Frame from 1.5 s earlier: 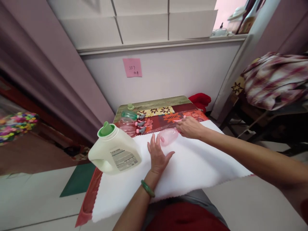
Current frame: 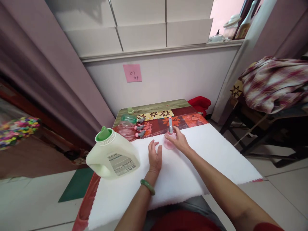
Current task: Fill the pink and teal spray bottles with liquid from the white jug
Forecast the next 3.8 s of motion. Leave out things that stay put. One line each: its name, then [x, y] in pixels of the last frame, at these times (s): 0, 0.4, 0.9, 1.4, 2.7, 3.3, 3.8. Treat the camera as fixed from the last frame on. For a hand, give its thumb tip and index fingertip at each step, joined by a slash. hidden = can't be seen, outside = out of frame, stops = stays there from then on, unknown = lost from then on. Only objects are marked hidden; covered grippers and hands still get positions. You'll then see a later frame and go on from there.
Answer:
translucent pink spray bottle: [169, 142] [173, 144] [170, 141] [168, 146] [186, 188] [170, 151] [174, 170]
gray and pink spray trigger head: [170, 126] [172, 125] [170, 125] [176, 127] [201, 139] [191, 140] [211, 125]
left hand: [160, 145]/[159, 143] [161, 121]/[169, 140] [163, 146]/[160, 147] [174, 151]/[160, 139] [175, 162]/[194, 168] [178, 155]/[168, 143] [175, 182]/[176, 160]
right hand: [166, 137]/[171, 129] [183, 118]/[179, 137] [173, 139]/[174, 129] [171, 129]/[168, 132] [203, 142]/[203, 156] [180, 136]/[176, 145] [203, 126]/[200, 139]

